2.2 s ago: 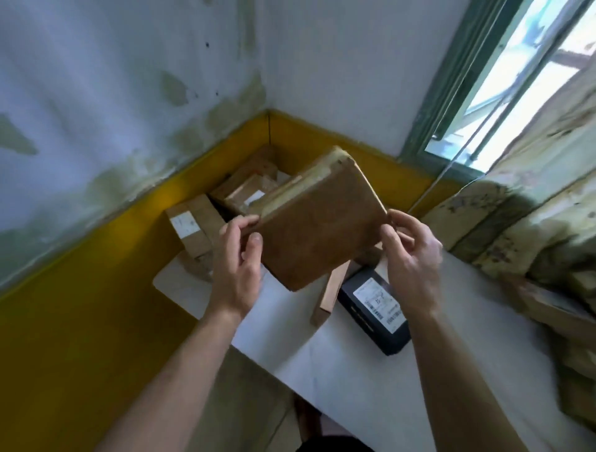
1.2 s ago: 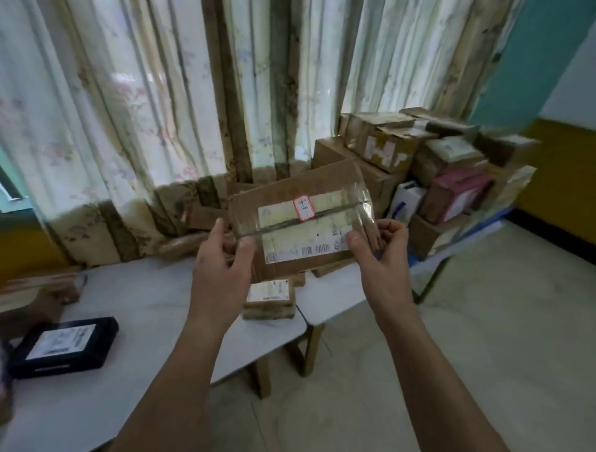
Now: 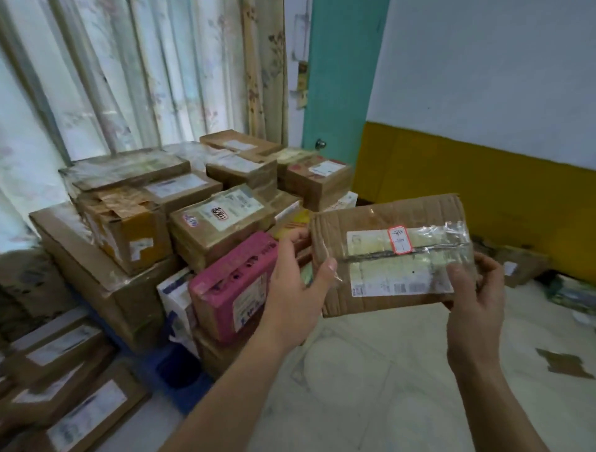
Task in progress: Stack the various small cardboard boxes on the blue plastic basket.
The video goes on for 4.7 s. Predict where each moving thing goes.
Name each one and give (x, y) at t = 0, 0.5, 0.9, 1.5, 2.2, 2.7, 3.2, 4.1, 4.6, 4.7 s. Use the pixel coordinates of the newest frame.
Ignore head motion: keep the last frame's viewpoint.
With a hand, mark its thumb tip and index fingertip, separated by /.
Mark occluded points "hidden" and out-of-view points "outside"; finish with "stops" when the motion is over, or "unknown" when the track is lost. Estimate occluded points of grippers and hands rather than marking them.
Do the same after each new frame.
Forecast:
cardboard box with red-bordered sticker: (393, 253) (344, 187) (323, 184) (312, 183) (236, 114) (117, 91) (106, 135) (113, 131) stops
left hand: (331, 256)/(316, 233) (327, 195)/(302, 173) (329, 198)/(300, 176) (327, 193)/(313, 172) (240, 123)/(213, 89) (98, 88)/(77, 66) (68, 106)/(61, 116) (73, 201)/outside unknown
right hand: (452, 260)/(464, 250) (382, 182)/(384, 169) (359, 185)/(355, 170) (351, 185)/(349, 165) (271, 115)/(270, 99) (155, 88)/(162, 87) (135, 102)/(142, 115) (185, 178)/(151, 140) outside outside

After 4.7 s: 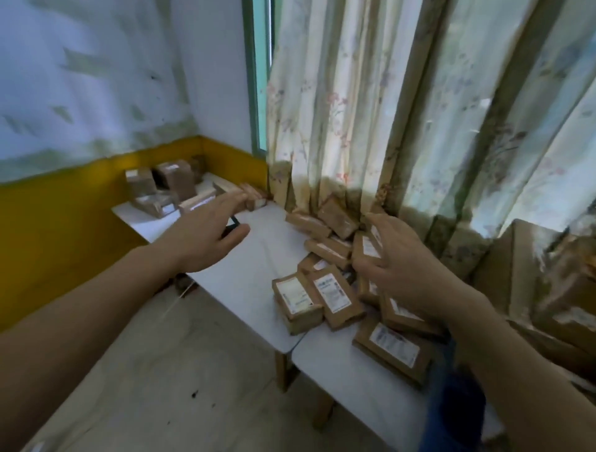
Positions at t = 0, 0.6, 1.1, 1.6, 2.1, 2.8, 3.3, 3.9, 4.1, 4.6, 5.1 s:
taped cardboard box with large white label: (176, 179) (176, 179) (176, 179) (176, 179) (177, 175) (228, 154) (282, 230) (517, 337) outside outside outside
left hand: (250, 223)/(248, 199) (193, 216)/(187, 204) (151, 189)/(148, 185) (149, 164)/(150, 165) (157, 157)/(154, 165) (205, 144)/(213, 145) (247, 202)/(294, 185) (452, 271)/(477, 236) (573, 300)/outside outside outside
right hand: (350, 255)/(364, 213) (268, 229)/(282, 214) (207, 189)/(215, 177) (176, 168)/(183, 168) (175, 161)/(189, 162) (223, 141)/(235, 158) (255, 242)/(274, 255) (553, 428)/outside outside unknown

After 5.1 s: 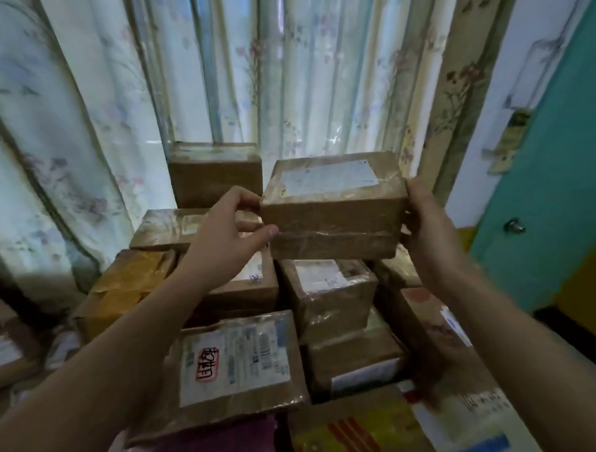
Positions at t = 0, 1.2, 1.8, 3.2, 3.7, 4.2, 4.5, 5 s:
taped cardboard box with large white label: (335, 205) (302, 186) stops
left hand: (277, 227)/(265, 206) (291, 202)/(275, 180) (48, 263)/(6, 213) unknown
right hand: (404, 179)/(382, 176) (320, 178)/(327, 172) (166, 219)/(148, 171) unknown

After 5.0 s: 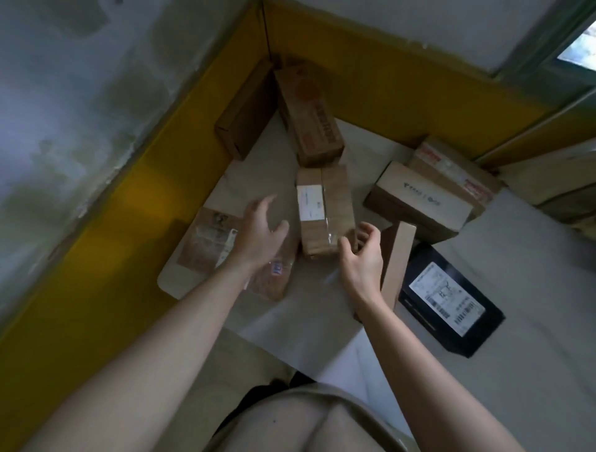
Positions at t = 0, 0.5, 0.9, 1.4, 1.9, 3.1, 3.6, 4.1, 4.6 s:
flat cardboard box wrapped in shiny tape: (233, 252) (249, 260) (267, 308) outside hidden hidden hidden hidden hidden
left hand: (285, 221)/(275, 197) (212, 258)/(204, 241) (199, 364)/(177, 311) outside unknown
right hand: (341, 236)/(359, 221) (281, 284)/(296, 258) (342, 353)/(364, 318) outside unknown

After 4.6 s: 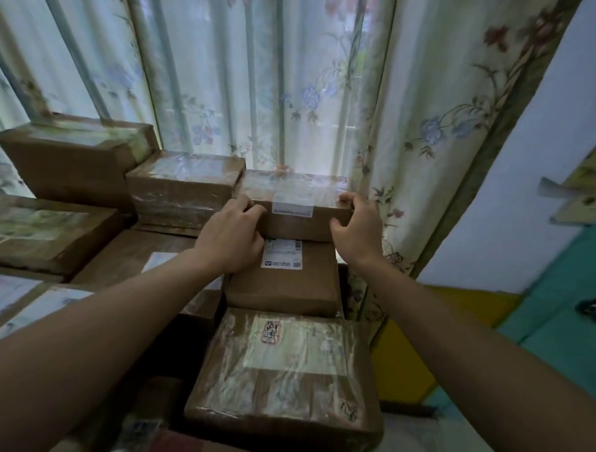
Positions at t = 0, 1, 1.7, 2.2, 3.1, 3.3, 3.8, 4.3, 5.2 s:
left hand: (257, 232)/(261, 213) outside unknown
right hand: (335, 220)/(340, 198) outside outside outside outside outside outside outside unknown

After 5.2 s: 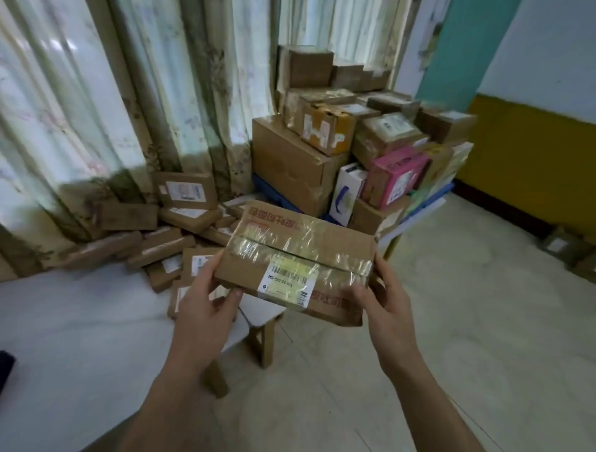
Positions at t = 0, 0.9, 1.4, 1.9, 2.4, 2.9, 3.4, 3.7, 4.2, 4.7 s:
cardboard box with red print and yellowish label: (296, 262) (465, 103) (423, 64) (371, 83) (362, 88) (359, 84) (359, 84) hidden hidden hidden
small cardboard box with pale shipping label: (182, 300) (182, 300) (182, 300) (182, 300) (182, 300) (182, 300) (182, 300) (182, 300) (182, 300) (207, 299)
left hand: (237, 288)/(229, 250) (430, 114)/(433, 85) (413, 74)/(414, 50) (381, 78)/(371, 66) (371, 85)/(357, 73) (395, 92)/(378, 75) (384, 148)/(352, 133) (320, 221)/(284, 200) (203, 258)/(169, 251) (193, 305)/(179, 303)
right hand: (354, 277)/(370, 245) (513, 100)/(531, 81) (456, 61)/(464, 43) (396, 67)/(395, 60) (386, 73)/(383, 67) (408, 77)/(400, 67) (402, 108)/(380, 94) (350, 151)/(328, 126) (264, 218)/(252, 203) (229, 283)/(223, 270)

